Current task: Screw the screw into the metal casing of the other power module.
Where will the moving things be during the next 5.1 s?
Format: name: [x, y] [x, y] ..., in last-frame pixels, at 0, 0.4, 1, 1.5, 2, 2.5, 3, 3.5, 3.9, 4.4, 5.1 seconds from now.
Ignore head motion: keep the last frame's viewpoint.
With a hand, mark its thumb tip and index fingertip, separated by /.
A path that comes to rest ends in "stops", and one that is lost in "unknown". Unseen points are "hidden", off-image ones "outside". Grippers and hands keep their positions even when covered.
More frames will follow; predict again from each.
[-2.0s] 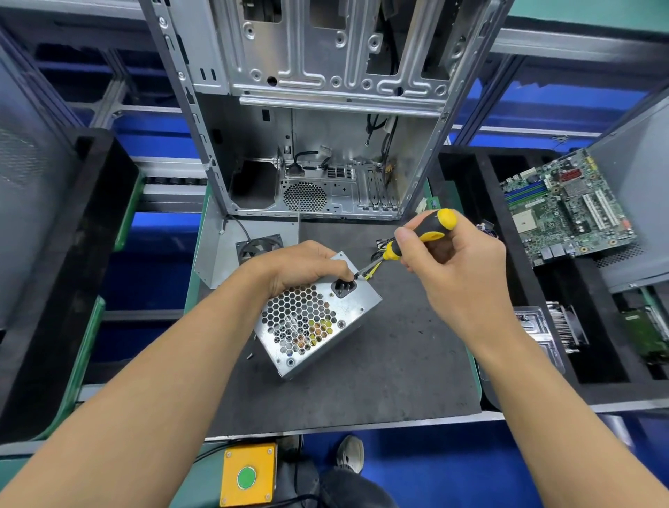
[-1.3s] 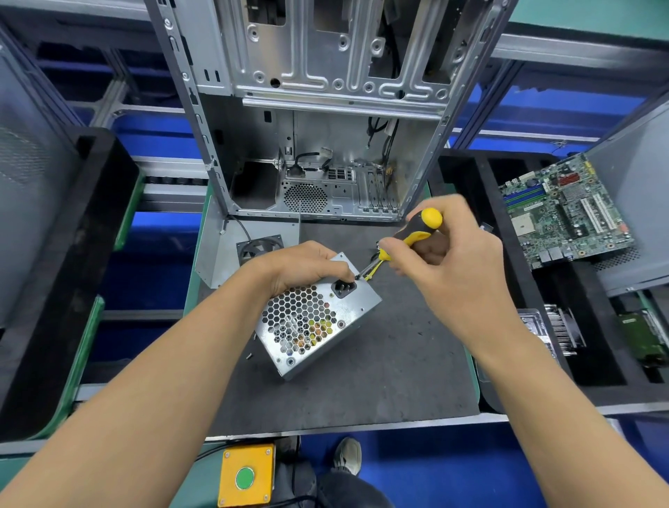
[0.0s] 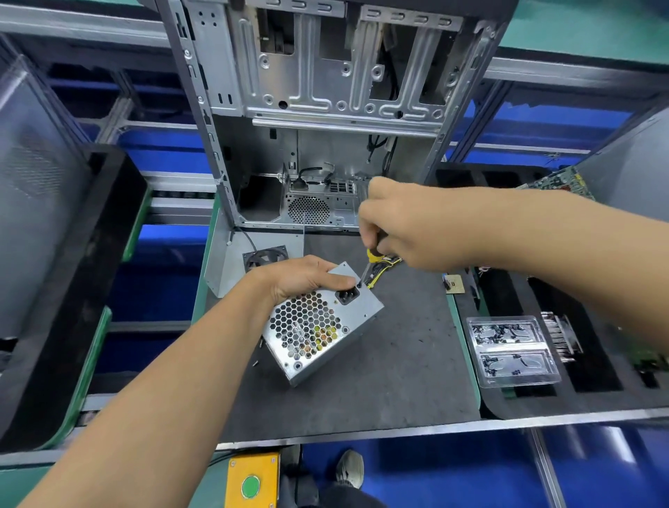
yellow and black screwdriver: [376, 255] [383, 249] [385, 250] [384, 246] [384, 253] [384, 249] [377, 248] [382, 249] [388, 247] [389, 242] [400, 241]
left hand: [355, 283]/[357, 295] [356, 283]/[356, 294] [356, 283]/[358, 294] [355, 282]/[356, 294] [356, 282]/[358, 293] [356, 283]/[356, 294] [356, 284]/[356, 292] [356, 285]/[357, 292] [357, 284]/[356, 291] [356, 256]/[329, 285] [311, 257]/[313, 255]
right hand: [383, 244]/[376, 241] [379, 232]/[398, 234] [376, 230]/[397, 239] [378, 253]/[374, 236] [370, 233]/[387, 234] [382, 251]/[380, 238] [379, 241]/[382, 238] [377, 237]/[393, 228] [389, 247]/[377, 237] [393, 224]/[395, 220] [424, 241]/[412, 263]

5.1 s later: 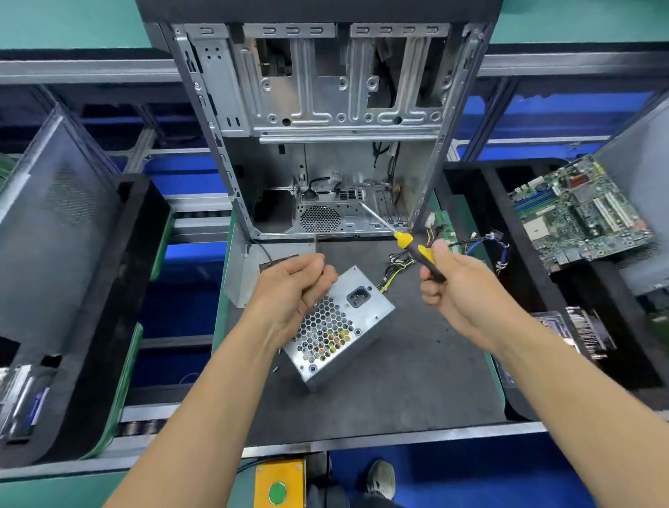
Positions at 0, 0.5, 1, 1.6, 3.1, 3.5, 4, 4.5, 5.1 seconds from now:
yellow and black screwdriver: [407, 242] [370, 262] [379, 276] [379, 273] [400, 263] [393, 265] [384, 259] [361, 257] [354, 259]
small screw: hidden hidden [318, 263] [318, 263] [347, 305] stops
left hand: [322, 264]/[324, 262] [322, 270]/[324, 260] [309, 261]/[310, 259] [310, 257]/[309, 256] [333, 290]/[335, 276] [338, 298]/[342, 295] [343, 304]/[348, 302] stops
right hand: [430, 241]/[420, 263] [379, 265]/[380, 262] [402, 263]/[395, 277] [400, 256]/[398, 279] [392, 249]/[396, 274] [384, 251]/[394, 279] [368, 256]/[383, 273] [343, 264]/[360, 269] [338, 266]/[358, 271]

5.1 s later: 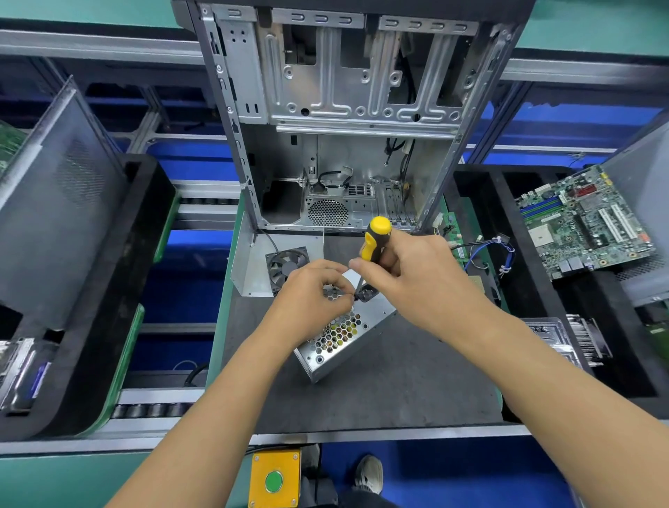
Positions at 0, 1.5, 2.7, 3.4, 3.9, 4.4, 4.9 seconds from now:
yellow and black screwdriver: [369, 252] [390, 244] [385, 239] [389, 247] [387, 250] [384, 249] [381, 246]
small screw: [354, 296] [355, 293] [349, 284] [352, 292] stops
right hand: [353, 259]/[372, 266] [376, 243]/[387, 254] [371, 239]/[384, 254] [373, 249]/[386, 262] [371, 253]/[383, 262] [369, 254]/[381, 260] [364, 253]/[382, 260]

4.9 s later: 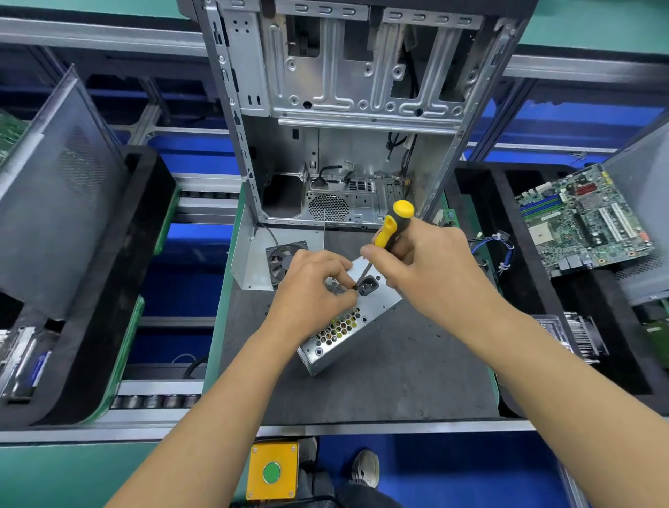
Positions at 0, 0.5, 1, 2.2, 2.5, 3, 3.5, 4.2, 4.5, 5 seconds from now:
yellow and black screwdriver: [382, 240] [383, 242] [381, 246] [366, 253] [365, 252] [360, 238] [357, 254] [362, 251] [364, 245] [360, 241]
left hand: [355, 296]/[352, 294] [360, 296]/[358, 292] [358, 295]/[354, 291] [359, 291]/[355, 288] [361, 291]/[355, 285] [366, 257]/[364, 242] [373, 263]/[363, 256] [388, 259]/[365, 244] [386, 255]/[364, 236] [377, 256]/[360, 234]
right hand: [364, 246]/[383, 254] [367, 248]/[385, 256] [364, 252]/[380, 259] [345, 234]/[387, 232] [336, 231]/[358, 221] [356, 252]/[352, 219] [378, 232]/[368, 223] [364, 225]/[370, 208] [355, 216]/[379, 202] [357, 219]/[370, 206]

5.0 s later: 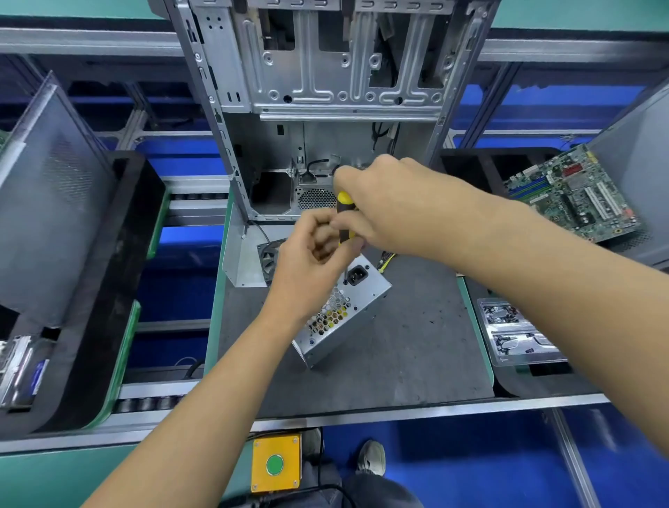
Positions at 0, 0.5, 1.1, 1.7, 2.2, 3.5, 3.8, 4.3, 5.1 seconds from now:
yellow and black screwdriver: [345, 230] [355, 235] [349, 231] [395, 261] [502, 249] [410, 243] [413, 264] [422, 309] [450, 290]
metal power supply module: [336, 306] [336, 306] [336, 306] [337, 305] [380, 299] [385, 301] stops
black cooling fan: [272, 261] [272, 261] [272, 261] [272, 261] [272, 261] [362, 253] [378, 279] [365, 321] [366, 304]
left hand: [363, 244]/[345, 224] [372, 248]/[348, 219] [361, 248]/[348, 208] [361, 331]/[326, 282] [373, 345]/[384, 318] [350, 213]/[381, 239] [377, 281]/[377, 235] [350, 332]/[371, 308] [363, 292]/[356, 279]
right hand: [340, 208]/[352, 195] [333, 211]/[368, 199] [349, 215]/[338, 204] [378, 269]/[402, 261] [514, 234]/[497, 269] [382, 271]/[413, 263] [395, 307]/[419, 282] [427, 317]/[430, 318] [429, 307]/[447, 305]

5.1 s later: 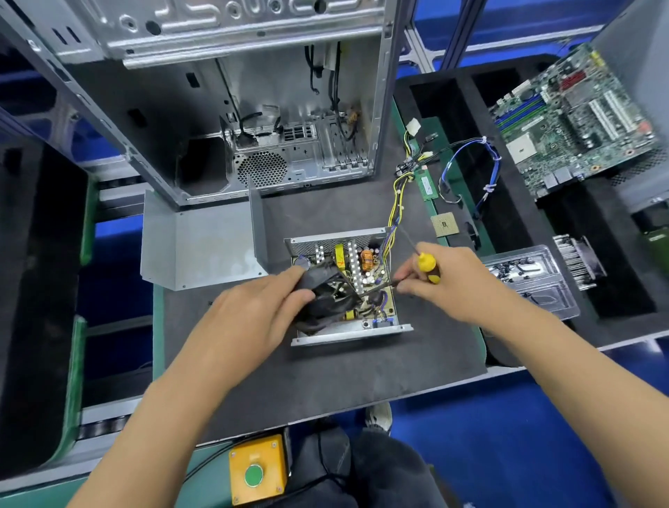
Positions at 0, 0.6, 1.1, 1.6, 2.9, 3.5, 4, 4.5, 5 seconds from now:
yellow and black screwdriver: [425, 262] [424, 285] [407, 291] [402, 289] [391, 269] [444, 260] [415, 265] [350, 320] [367, 297]
metal power supply module: [345, 285] [345, 285] [345, 285] [345, 285] [345, 285] [345, 285] [345, 285] [336, 288] [325, 293]
black cooling fan: [323, 296] [335, 295] [339, 296] [339, 297] [342, 302] [343, 314] [343, 318] [322, 327] [323, 327]
left hand: [307, 291]/[304, 269] [327, 284]/[317, 277] [331, 290]/[317, 282] [332, 291]/[314, 290] [335, 308]/[320, 295] [336, 325]/[328, 297] [335, 313]/[332, 320] [331, 352]/[328, 321] [197, 332]/[201, 325]
right hand: [402, 284]/[423, 282] [402, 304]/[422, 305] [400, 301]/[414, 302] [390, 302]/[410, 303] [385, 308]/[400, 293] [416, 279]/[453, 283] [383, 283]/[418, 292] [340, 359]/[360, 325] [327, 324]/[348, 300]

